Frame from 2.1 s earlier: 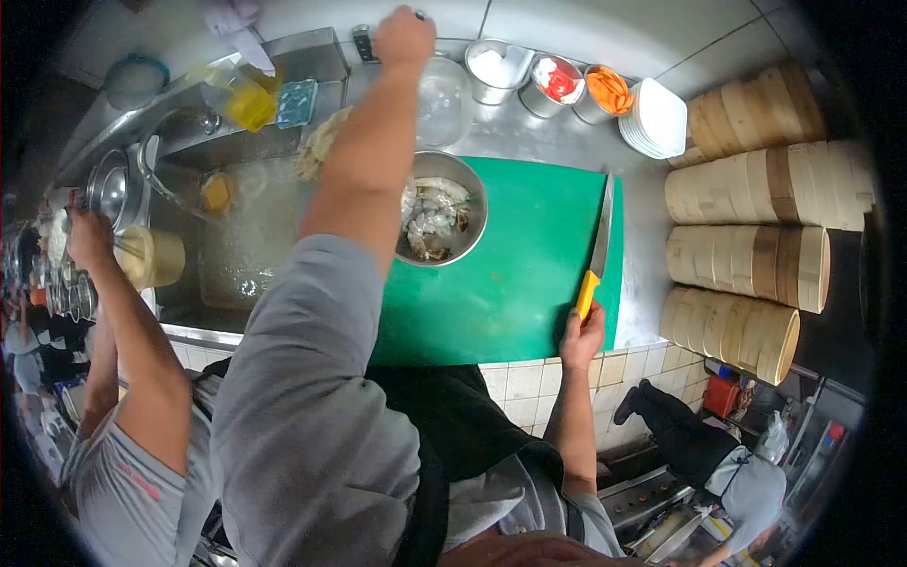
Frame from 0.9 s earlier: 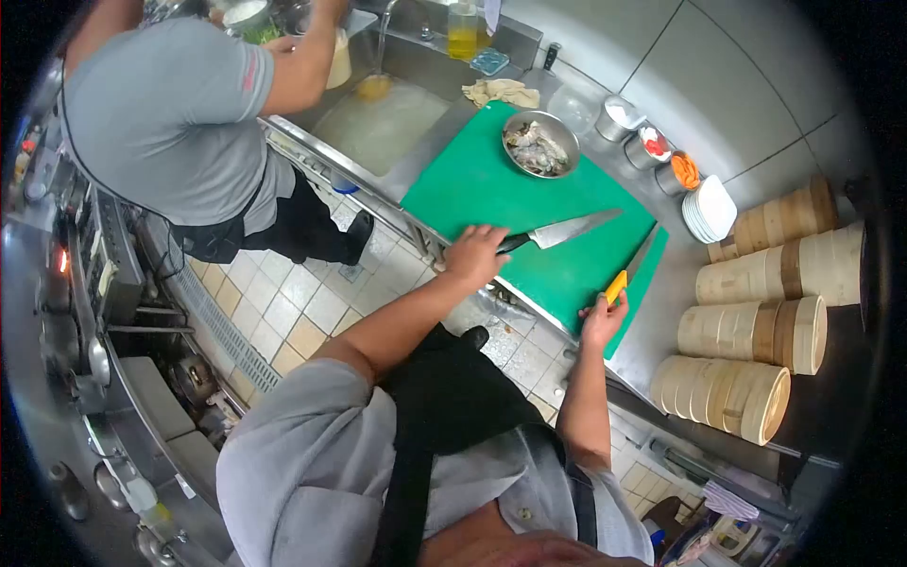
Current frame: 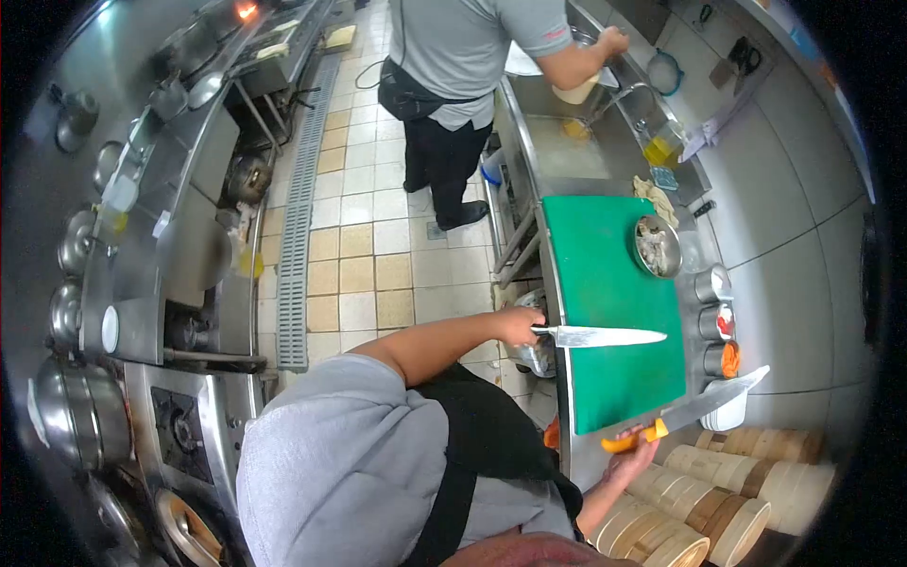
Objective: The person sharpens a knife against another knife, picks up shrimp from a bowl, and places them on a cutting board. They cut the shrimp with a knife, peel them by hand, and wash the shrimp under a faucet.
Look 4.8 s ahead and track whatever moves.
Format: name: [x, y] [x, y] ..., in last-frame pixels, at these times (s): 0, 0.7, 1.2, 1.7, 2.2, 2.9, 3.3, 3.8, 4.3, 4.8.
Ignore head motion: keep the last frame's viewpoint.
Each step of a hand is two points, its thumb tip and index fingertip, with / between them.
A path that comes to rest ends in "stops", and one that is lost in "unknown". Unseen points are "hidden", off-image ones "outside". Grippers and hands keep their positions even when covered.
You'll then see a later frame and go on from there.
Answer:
yellow-handled knife: [683, 415] [596, 320] [547, 369] [559, 384] [587, 365] [555, 347] [605, 369] [573, 362] [554, 356] [542, 381]
black-handled knife: [592, 336] [530, 283] [518, 248] [535, 271] [545, 280] [535, 288] [539, 288] [525, 308] [523, 300] [535, 289]
left hand: [542, 347]/[536, 338] [462, 255]/[456, 244] [460, 210]/[446, 203] [471, 220]/[469, 211] [487, 228]/[478, 218] [476, 236]/[478, 227] [477, 236]/[475, 224] [470, 262]/[467, 252] [464, 248]/[463, 238] [476, 245]/[473, 238]
right hand: [650, 430]/[654, 422] [588, 365]/[593, 370] [569, 397]/[583, 405] [561, 403]/[572, 414] [567, 393]/[560, 395] [581, 396]/[597, 402] [570, 406]/[561, 421] [583, 392]/[595, 399] [574, 399]/[589, 404] [561, 417]/[576, 430]

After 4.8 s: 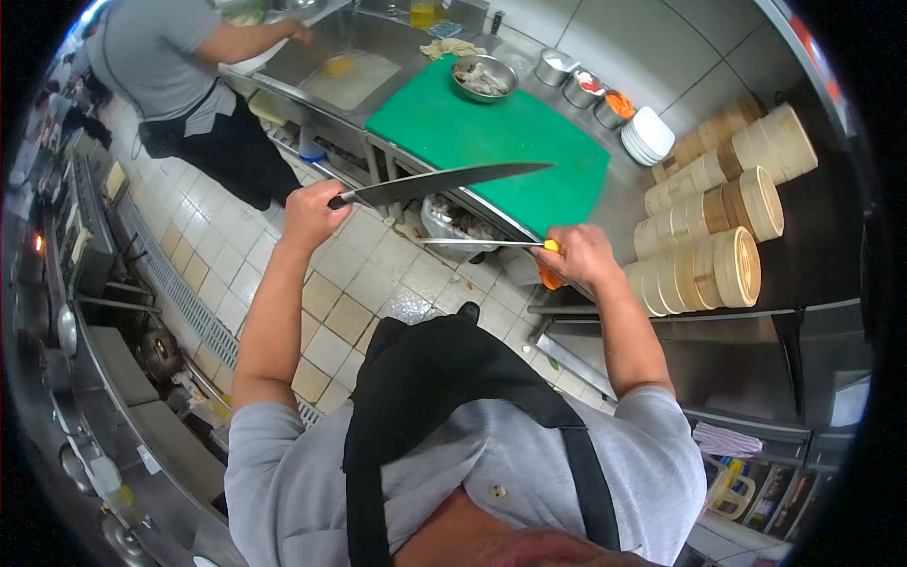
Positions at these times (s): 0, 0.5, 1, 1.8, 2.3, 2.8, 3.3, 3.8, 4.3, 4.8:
yellow-handled knife: [499, 242] [555, 199] [615, 242] [569, 180] [576, 206] stops
black-handled knife: [422, 184] [476, 191] [584, 212] [625, 232] stops
pair of raw tail-on shrimp: hidden hidden hidden [484, 97] [534, 128] [551, 170] stops
pair of raw tail-on shrimp: hidden hidden hidden hidden hidden [491, 97] [545, 130] [540, 139] stops
left hand: [348, 201]/[340, 198] [441, 239]/[427, 240] [576, 227]/[567, 226] [476, 85]/[477, 75] [527, 97]/[528, 92] [492, 89]/[494, 78] [540, 109]/[539, 101] [489, 92]/[481, 86] [491, 76]/[488, 68] [476, 87]/[477, 84]
right hand: [540, 252]/[561, 249] [567, 258]/[576, 231] [604, 272]/[614, 260] [558, 211]/[571, 200] [558, 235]/[569, 231] stops

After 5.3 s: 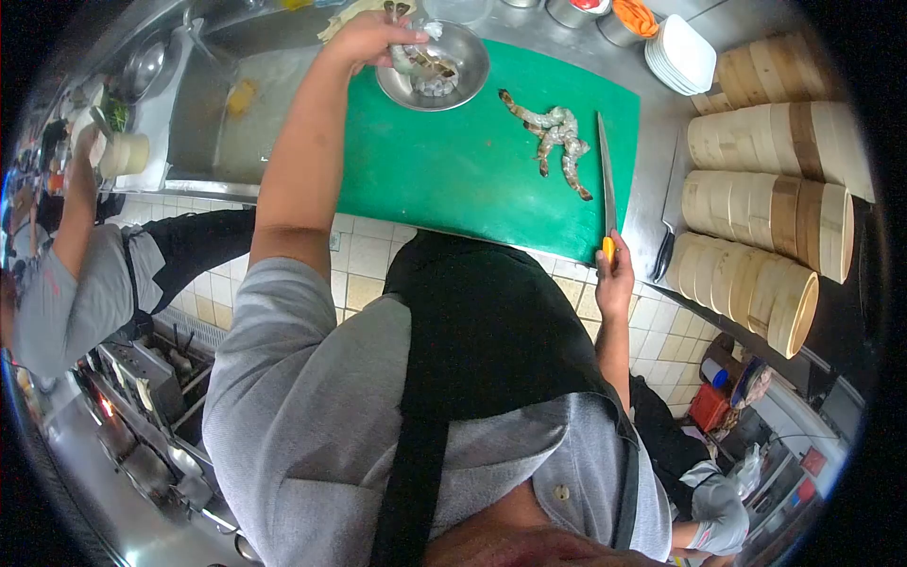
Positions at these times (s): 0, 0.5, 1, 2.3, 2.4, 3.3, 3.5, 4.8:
yellow-handled knife: [608, 203] [609, 201] [608, 199] [614, 193] [615, 193] [622, 186] [554, 226] [515, 230]
bunch of raw tail-on shrimp: [407, 45] [408, 43] [448, 82] [571, 120] stops
small raw shrimp: hidden hidden hidden [446, 80] [453, 76] [476, 172] [485, 172] hidden
left hand: [429, 35]/[414, 30] [420, 43]/[403, 30] [457, 66]/[443, 48] [443, 94]/[440, 75] [448, 86]/[446, 68] [479, 199]/[473, 174] [493, 208]/[478, 178] unknown
right hand: [598, 255]/[611, 236] [599, 254]/[611, 235] [599, 253]/[611, 234] [605, 243]/[618, 225] [606, 242]/[620, 224] [613, 241]/[617, 227] [581, 276]/[578, 254] [542, 279]/[539, 250]

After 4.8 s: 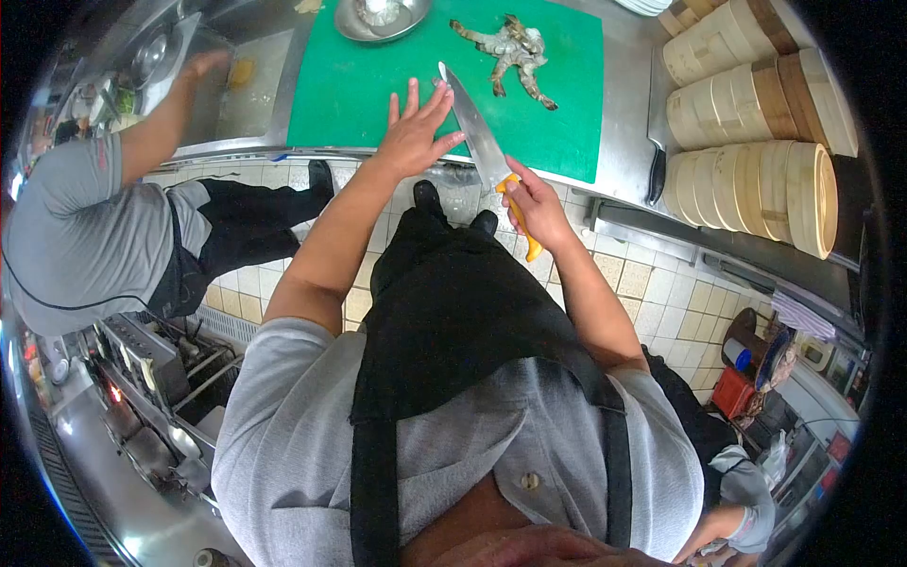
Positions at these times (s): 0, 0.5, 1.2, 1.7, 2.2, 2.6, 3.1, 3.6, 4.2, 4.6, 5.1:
yellow-handled knife: [488, 156] [478, 156] [526, 192] [479, 156] [485, 109] [464, 88] [481, 99] stops
small raw shrimp: hidden [437, 95] [438, 102] [435, 98] [467, 62] stops
raw grey shrimp: [378, 11] [378, 11] [378, 11] [378, 11] [397, 14] [369, 34] [425, 159] [494, 245] [457, 252] [400, 253] [403, 250]
right hand: [510, 185]/[506, 160] [502, 191]/[498, 164] [552, 239]/[549, 206] [509, 201]/[502, 167] [488, 163]/[487, 131] [431, 104]/[430, 65] [422, 153]/[432, 148] [499, 229]/[500, 232] [452, 247]/[458, 240] [381, 260]/[389, 248] [387, 258]/[393, 250]

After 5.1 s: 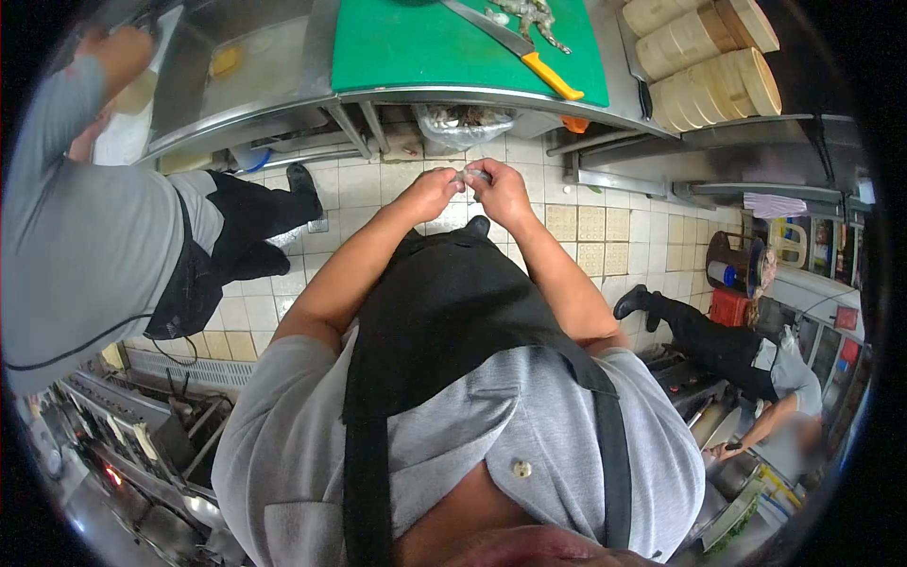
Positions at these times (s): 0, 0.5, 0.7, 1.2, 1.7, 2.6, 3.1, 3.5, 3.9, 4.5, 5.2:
yellow-handled knife: [516, 45] [516, 45] [516, 45] [510, 42] [519, 70] [520, 117] [513, 110] [508, 114] [500, 121] [587, 120] [572, 42]
raw grey shrimp: [472, 177] [573, 171] [576, 170] [470, 55] [468, 58] [475, 50] [476, 49] [475, 49] [476, 56] [468, 57] [460, 55]
left hand: [458, 186]/[457, 185] [389, 160]/[387, 167] [432, 115]/[429, 119] [463, 82]/[457, 85] [473, 71]/[457, 46] [494, 82]/[479, 45] [494, 83]/[480, 45] [497, 85]/[478, 45] [496, 81]/[474, 43] [461, 58]/[459, 49] [435, 58]/[435, 51]
right hand: [468, 177]/[470, 171] [567, 168]/[568, 164] [576, 164]/[574, 160] [535, 59]/[537, 39] [542, 85]/[538, 73] [554, 137]/[544, 119] [541, 126]/[533, 106] [533, 128]/[525, 108] [526, 137]/[518, 117] [608, 154]/[607, 128] [487, 58]/[495, 56]

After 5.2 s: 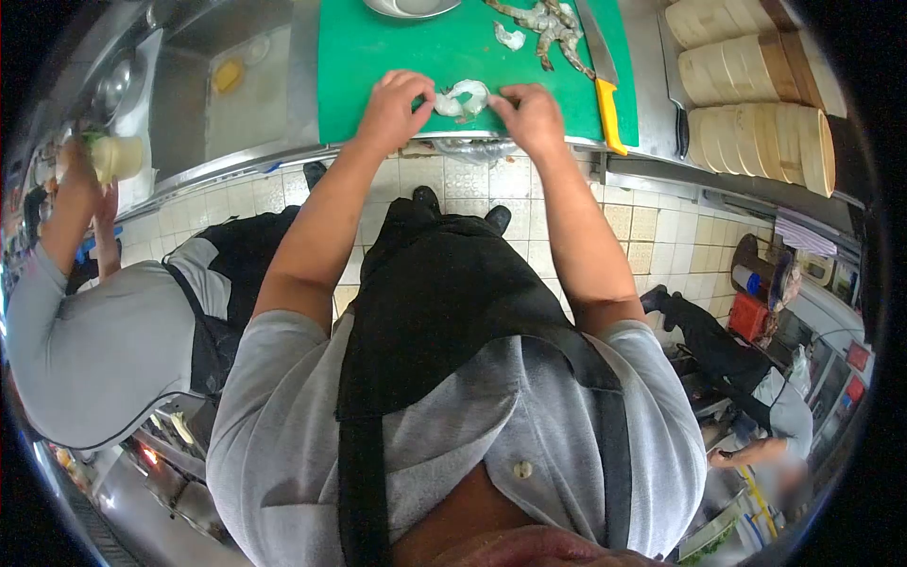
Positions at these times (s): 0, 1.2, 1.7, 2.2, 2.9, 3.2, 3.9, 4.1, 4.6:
small raw shrimp: [510, 38] [510, 38] [510, 38] [510, 38] [522, 43] [490, 39] [438, 67] stops
raw grey shrimp: [462, 98] [467, 103] [463, 104] [449, 107] [516, 48] [484, 38] [444, 76] [449, 84] [449, 84]
left hand: [431, 104]/[430, 97] [460, 101]/[460, 88] [459, 101]/[463, 82] [431, 115]/[437, 96] [510, 48]/[522, 35] [483, 41]/[484, 29] [452, 102]/[452, 82] [464, 119]/[463, 102] [460, 115]/[461, 111]
right hand: [494, 100]/[505, 94] [472, 96]/[473, 88] [482, 71]/[481, 57] [577, 225]/[594, 229] [604, 290]/[603, 286] [643, 278]/[644, 275] [631, 286]/[627, 281] [628, 281]/[625, 279] [617, 265]/[614, 260]

